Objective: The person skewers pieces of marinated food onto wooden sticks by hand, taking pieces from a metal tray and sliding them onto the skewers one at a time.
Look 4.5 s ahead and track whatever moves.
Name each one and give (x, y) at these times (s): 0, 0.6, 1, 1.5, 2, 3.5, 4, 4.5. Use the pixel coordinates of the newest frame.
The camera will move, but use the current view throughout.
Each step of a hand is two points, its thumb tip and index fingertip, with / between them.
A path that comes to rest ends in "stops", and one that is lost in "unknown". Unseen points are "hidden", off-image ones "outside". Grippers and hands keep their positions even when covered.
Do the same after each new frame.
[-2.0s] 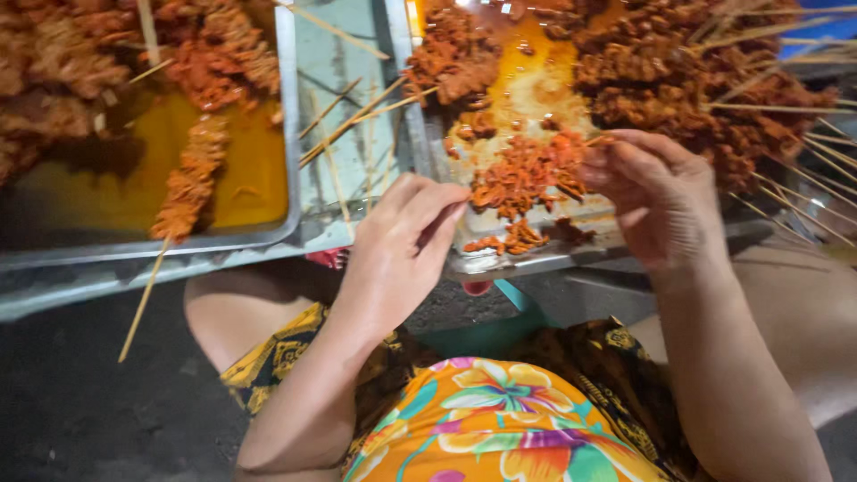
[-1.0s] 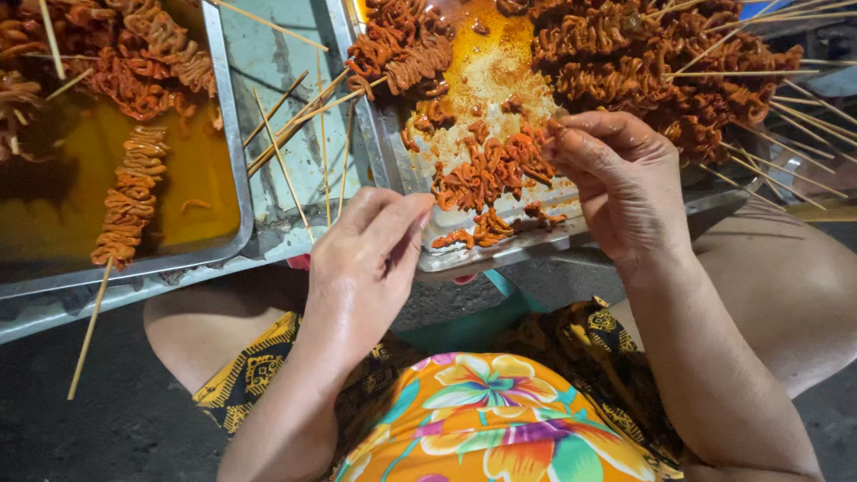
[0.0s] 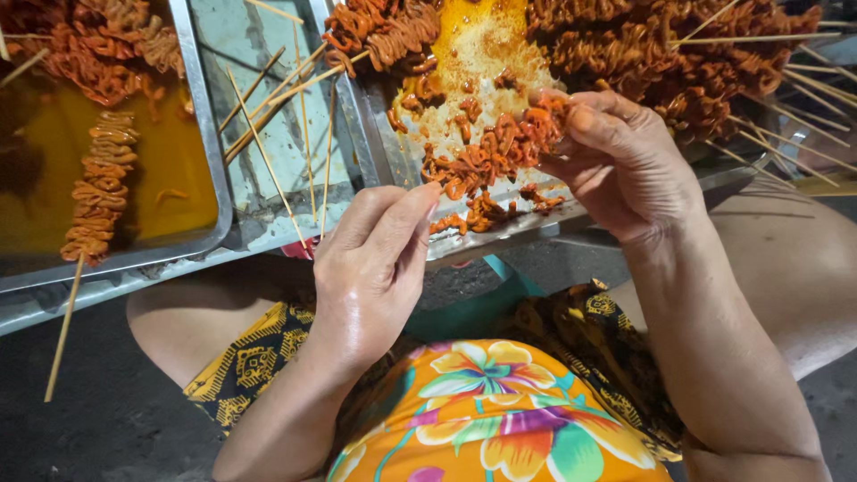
wooden skewer of orange marinated intestines: (498, 151) (430, 96) (433, 111) (435, 109) (440, 112) (443, 117) (454, 135) (466, 148)
small marinated intestine piece: hidden hidden hidden hidden hidden (528, 169) (533, 143) (545, 125)
left hand: (431, 218)/(433, 194) (365, 173)/(360, 164) (369, 182)/(362, 173) (369, 177)/(362, 172) (375, 178)/(368, 171) (373, 182)/(369, 176) (380, 192)/(377, 178) (391, 203)/(389, 188)
right hand: (586, 117)/(583, 106) (571, 160)/(563, 145) (532, 161)/(539, 149) (571, 155)/(565, 136) (546, 177)/(545, 160) (547, 160)/(550, 144) (552, 154)/(543, 119) (579, 122)/(565, 112)

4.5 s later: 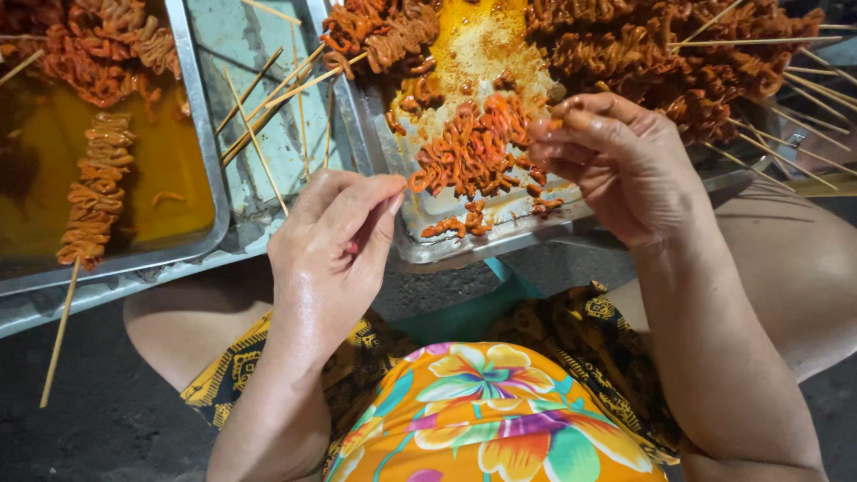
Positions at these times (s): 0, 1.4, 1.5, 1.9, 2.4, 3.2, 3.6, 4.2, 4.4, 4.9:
wooden skewer of orange marinated intestines: (474, 143) (444, 121) (434, 116) (430, 112) (439, 123) (486, 162) (488, 161) (502, 155) (504, 150) (481, 140)
small marinated intestine piece: hidden hidden hidden hidden (531, 162) (561, 125) (559, 124) (555, 116) hidden hidden
left hand: (397, 198)/(396, 182) (368, 183)/(364, 175) (362, 179)/(358, 174) (356, 179)/(352, 174) (368, 188)/(363, 180) (418, 213)/(415, 198) (414, 209)/(414, 194) (439, 207)/(441, 190) (427, 203)/(428, 192) (404, 193)/(407, 185)
right hand: (589, 118)/(575, 107) (524, 182)/(514, 165) (532, 180)/(531, 161) (550, 190)/(552, 160) (551, 165)/(549, 149) (591, 125)/(577, 115) (590, 125)/(576, 115) (577, 113)/(567, 114) (638, 79)/(584, 78) (636, 97)/(631, 76)

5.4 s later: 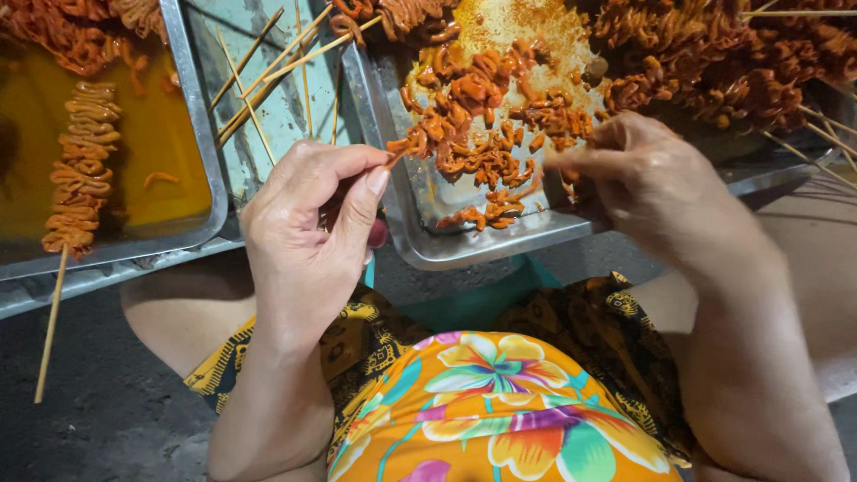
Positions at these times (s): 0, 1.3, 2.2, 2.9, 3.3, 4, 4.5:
wooden skewer of orange marinated intestines: (466, 96) (465, 107) (456, 105) (460, 107) stops
right hand: (598, 193)/(550, 162) (503, 123)/(523, 122) (564, 150)/(558, 134) (518, 162)/(528, 146) (521, 217)/(510, 195) (567, 140)/(568, 126) (549, 166)/(544, 142)

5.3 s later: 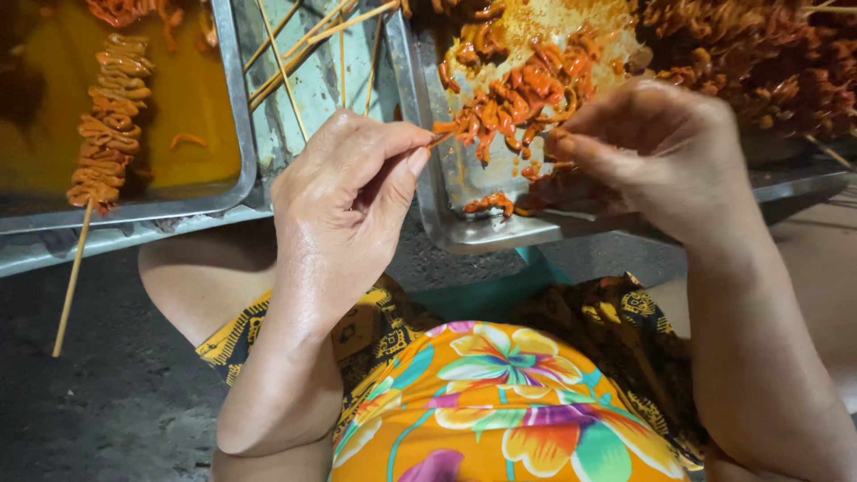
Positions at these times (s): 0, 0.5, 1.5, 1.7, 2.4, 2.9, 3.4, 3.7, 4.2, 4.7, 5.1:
wooden skewer of orange marinated intestines: (522, 94) (536, 117) (538, 119) (545, 117) (542, 118) (545, 111) (556, 112) (569, 106) (560, 88) (518, 57) (513, 64)
small marinated intestine piece: (553, 141) (604, 92) (632, 77) (629, 78) (620, 78) (625, 66) (623, 66) (632, 58) hidden hidden hidden
left hand: (422, 150)/(417, 141) (441, 164)/(442, 150) (443, 170)/(447, 145) (447, 174)/(455, 147) (446, 174)/(455, 146) (452, 177)/(459, 148) (465, 173)/(474, 145) (477, 172)/(477, 151) (455, 159)/(455, 140) (426, 143)/(416, 127) (427, 141)/(419, 129)
right hand: (574, 144)/(577, 130) (632, 97)/(630, 74) (659, 78)/(656, 66) (658, 83)/(650, 63) (654, 76)/(655, 64) (654, 77)/(660, 67) (662, 76)/(641, 51) (671, 79)/(653, 52) (678, 101)/(681, 67) (577, 202)/(544, 188) (567, 203)/(562, 184)

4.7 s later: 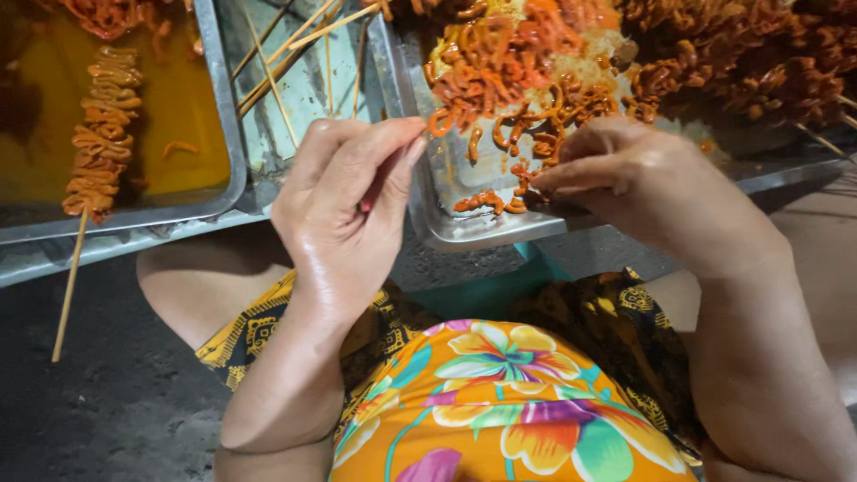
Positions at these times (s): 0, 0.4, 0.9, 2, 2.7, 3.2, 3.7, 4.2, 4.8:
wooden skewer of orange marinated intestines: (506, 56) (501, 63) (500, 61) (542, 100) (524, 88) (509, 83) (509, 87) (504, 94) (528, 135)
left hand: (419, 144)/(407, 127) (419, 142)/(410, 130) (421, 141)/(412, 130) (441, 164)/(440, 143) (426, 156)/(427, 137) (413, 152)/(411, 135) (414, 152)/(410, 131) (414, 157)/(412, 142) (435, 182)/(433, 162)
right hand: (575, 200)/(542, 186) (564, 201)/(559, 182) (553, 193)/(543, 176) (640, 92)/(636, 68) (654, 80)/(653, 51) (652, 119)/(651, 82) (597, 130)/(608, 119) (582, 160)/(580, 150) (624, 111)/(618, 96)

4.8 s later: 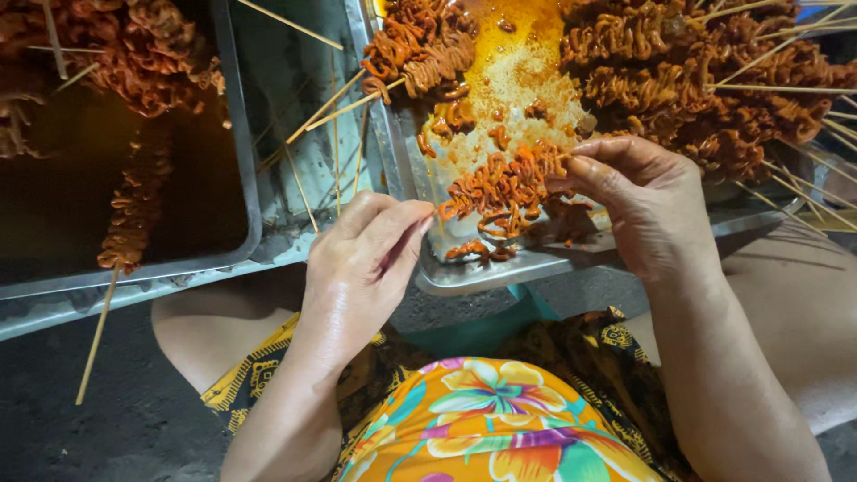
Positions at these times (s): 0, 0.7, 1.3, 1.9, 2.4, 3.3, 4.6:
wooden skewer of orange marinated intestines: (506, 185) (483, 193) (466, 177) (499, 172) (504, 172) (516, 170) (485, 142)
small marinated intestine piece: hidden hidden (554, 144) (565, 143) (563, 138) (578, 131) hidden
left hand: (427, 226)/(425, 209) (415, 239)/(413, 219) (399, 228)/(396, 210) (419, 219)/(419, 202) (421, 221)/(422, 201) (424, 228)/(431, 198) (405, 208)/(402, 188)
right hand: (588, 165)/(581, 152) (520, 14)/outside (558, 155)/(558, 130) (596, 149)/(585, 138) (594, 146)/(584, 133) (601, 144)/(606, 127) (549, 158)/(555, 146)

